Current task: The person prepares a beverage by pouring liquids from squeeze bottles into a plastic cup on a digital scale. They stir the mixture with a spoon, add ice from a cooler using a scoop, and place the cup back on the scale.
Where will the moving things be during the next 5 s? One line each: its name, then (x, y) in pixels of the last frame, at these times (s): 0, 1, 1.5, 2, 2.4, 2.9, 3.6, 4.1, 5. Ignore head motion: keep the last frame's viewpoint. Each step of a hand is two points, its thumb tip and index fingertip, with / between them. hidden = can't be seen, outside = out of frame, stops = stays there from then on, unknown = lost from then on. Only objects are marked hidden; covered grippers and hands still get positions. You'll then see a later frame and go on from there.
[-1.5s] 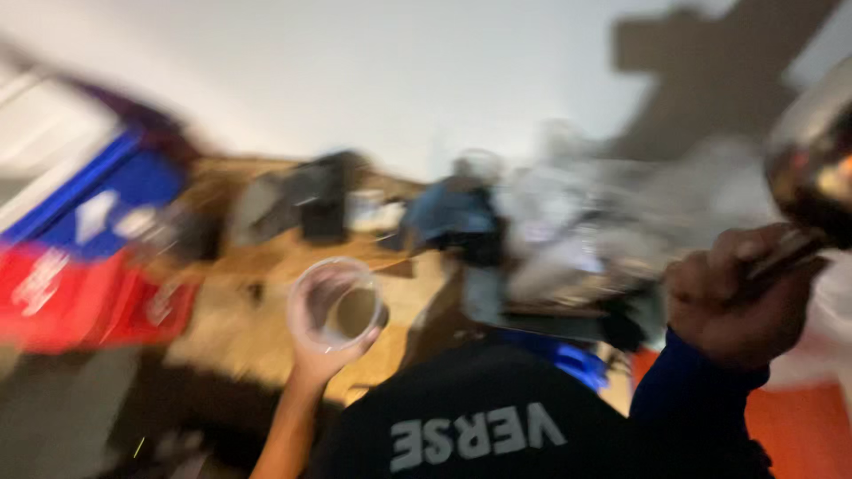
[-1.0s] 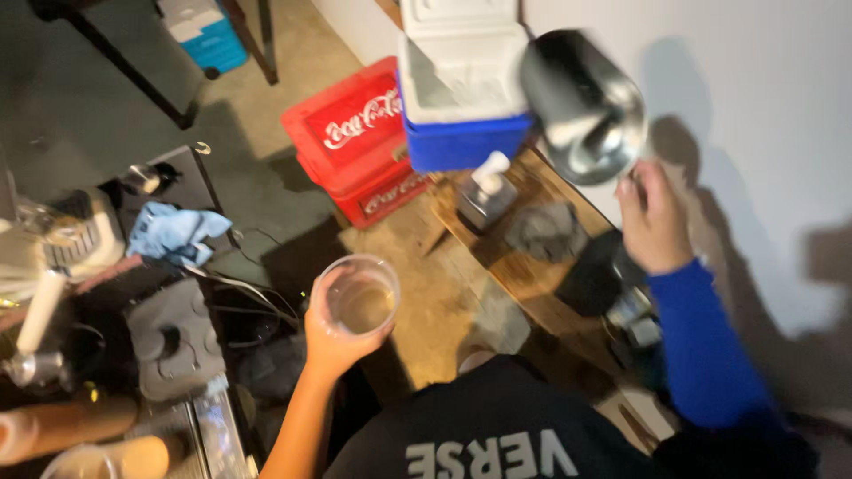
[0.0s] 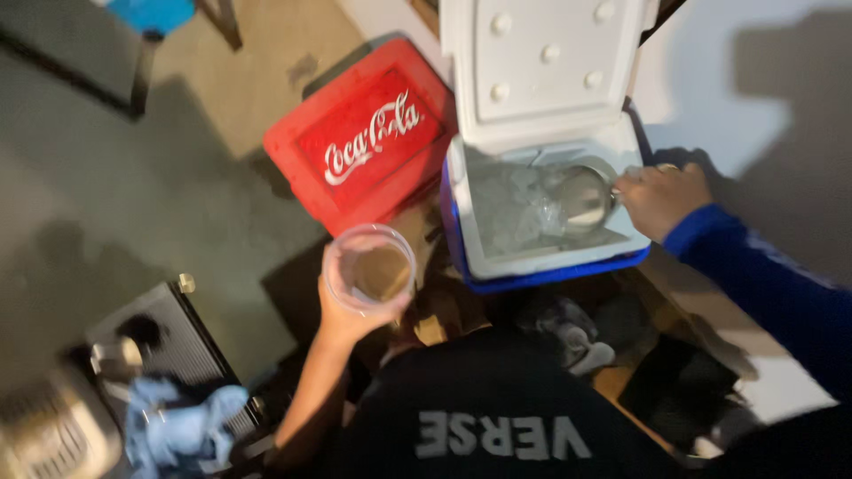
clear plastic cup: (371, 270) (396, 232) (398, 227) (457, 214) (453, 207) (441, 198) (426, 187) (427, 193) (424, 196)
metal ice scoop: (575, 201) (560, 234) (552, 217) (582, 209) (524, 207) (519, 196) (626, 214) (620, 223) (564, 204)
left hand: (407, 293)/(360, 241) (421, 267)/(396, 200) (422, 265)/(398, 197) (455, 250)/(459, 180) (462, 239)/(464, 171) (461, 226)/(442, 165) (454, 213)/(420, 156) (452, 219)/(420, 159) (448, 223)/(417, 165)
right hand: (620, 200)/(618, 193) (608, 234)/(601, 220) (602, 233)/(592, 230) (632, 242)/(629, 234) (606, 210)/(611, 219) (591, 192)/(622, 210) (652, 223)/(659, 232) (665, 223)/(663, 226) (604, 220)/(610, 216)

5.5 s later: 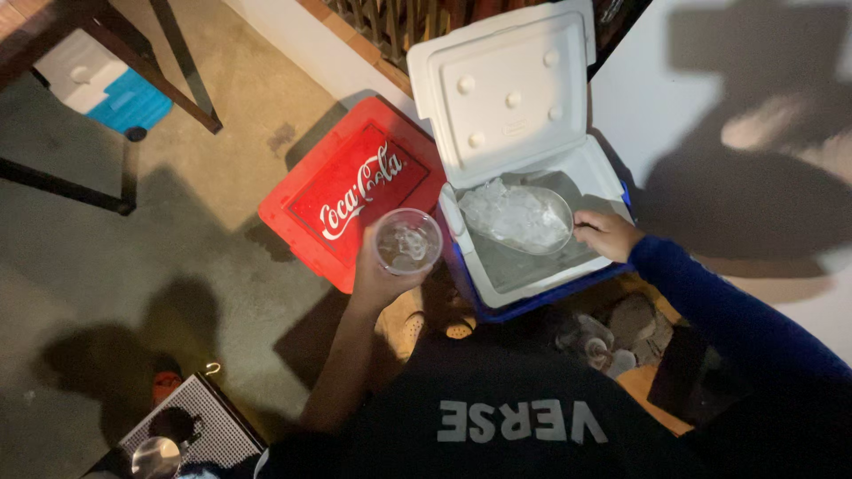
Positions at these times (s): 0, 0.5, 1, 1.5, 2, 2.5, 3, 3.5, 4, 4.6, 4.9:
clear plastic cup: (406, 243) (447, 235) (462, 235) (521, 214) (501, 215) (447, 263) (401, 469) outside outside hidden hidden
clear plastic cup: hidden hidden hidden hidden hidden hidden outside outside outside outside (435, 363)
metal ice scoop: (523, 218) (571, 227) (561, 237) (655, 229) (623, 223) (521, 248) hidden hidden hidden (536, 269) (536, 269)
left hand: (429, 268)/(396, 218) (453, 268)/(441, 205) (473, 267)/(462, 196) (544, 246)/(521, 183) (519, 249)/(503, 189) (483, 305)/(438, 238) outside/(367, 464) outside outside (443, 455)/(337, 447) (471, 374)/(405, 325)
right hand: (578, 232)/(574, 230) (636, 241)/(632, 246) (640, 238)/(636, 234) (737, 246)/(730, 239) (691, 243)/(675, 241) (561, 228)/(566, 227) (455, 329)/(419, 304) outside outside outside/(346, 472) (515, 238)/(502, 171)

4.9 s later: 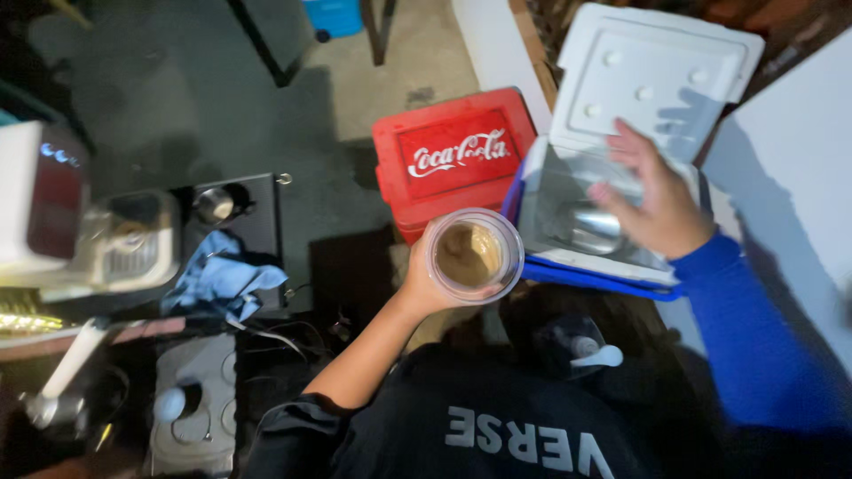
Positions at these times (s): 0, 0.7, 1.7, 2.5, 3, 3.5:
clear plastic cup: (473, 255) (422, 203) (468, 231) (447, 152) (482, 135) (485, 152)
metal ice scoop: (588, 226) (606, 220) (560, 237) (566, 206) (585, 177) (559, 174)
left hand: (493, 289)/(463, 217) (429, 242)/(429, 181) (461, 274)/(480, 223) (452, 193)/(451, 142) (477, 175)/(479, 126) (488, 187)/(495, 128)
right hand: (600, 196)/(623, 130) (652, 233)/(657, 228) (588, 258)/(595, 249) (596, 248)/(602, 243) (630, 214)/(637, 212) (624, 195)/(632, 186)

